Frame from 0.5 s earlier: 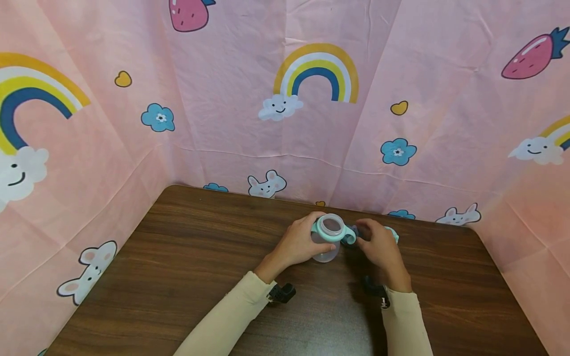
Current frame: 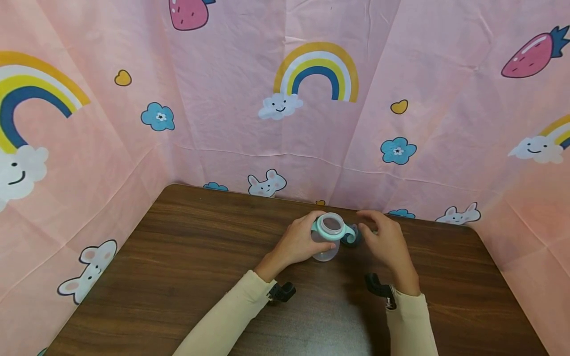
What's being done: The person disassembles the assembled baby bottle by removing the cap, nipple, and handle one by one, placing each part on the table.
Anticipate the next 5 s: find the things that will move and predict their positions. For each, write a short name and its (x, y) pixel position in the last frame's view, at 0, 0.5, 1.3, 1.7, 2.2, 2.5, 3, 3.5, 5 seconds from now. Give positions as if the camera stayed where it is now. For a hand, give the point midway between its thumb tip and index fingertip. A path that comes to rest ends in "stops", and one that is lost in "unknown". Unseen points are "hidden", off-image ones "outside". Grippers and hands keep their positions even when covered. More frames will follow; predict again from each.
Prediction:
right hand: (350, 218) (343, 224) (336, 229) stops

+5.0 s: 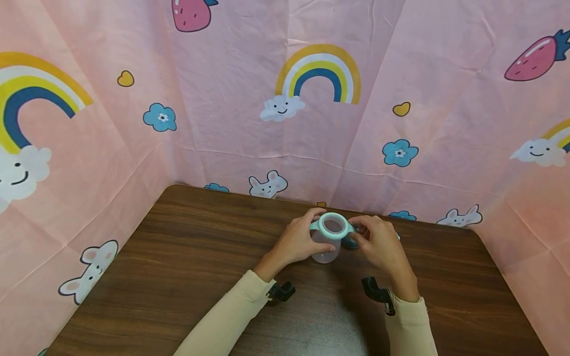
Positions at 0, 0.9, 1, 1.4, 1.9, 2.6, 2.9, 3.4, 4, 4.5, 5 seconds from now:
mint green bottle handle ring: (333, 226) (333, 224) (333, 224) (334, 222) (337, 218) (340, 214) (343, 213) (346, 212) (349, 210) (348, 210) (343, 213)
right hand: (339, 230) (340, 228) (340, 228) (341, 227) (342, 225) (345, 222) (347, 222) (350, 221) (353, 220) (352, 222) (345, 226)

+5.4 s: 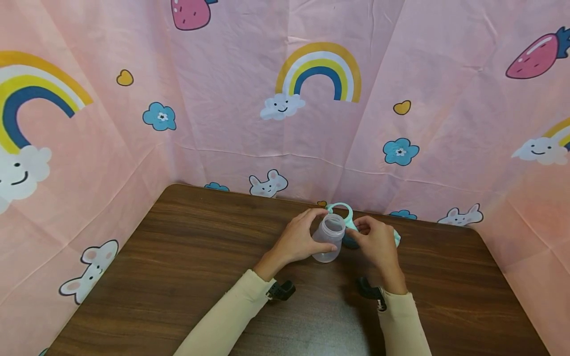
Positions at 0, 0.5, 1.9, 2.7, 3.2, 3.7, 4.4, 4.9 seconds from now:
right hand: (341, 227) (340, 228) (338, 230) (336, 233) stops

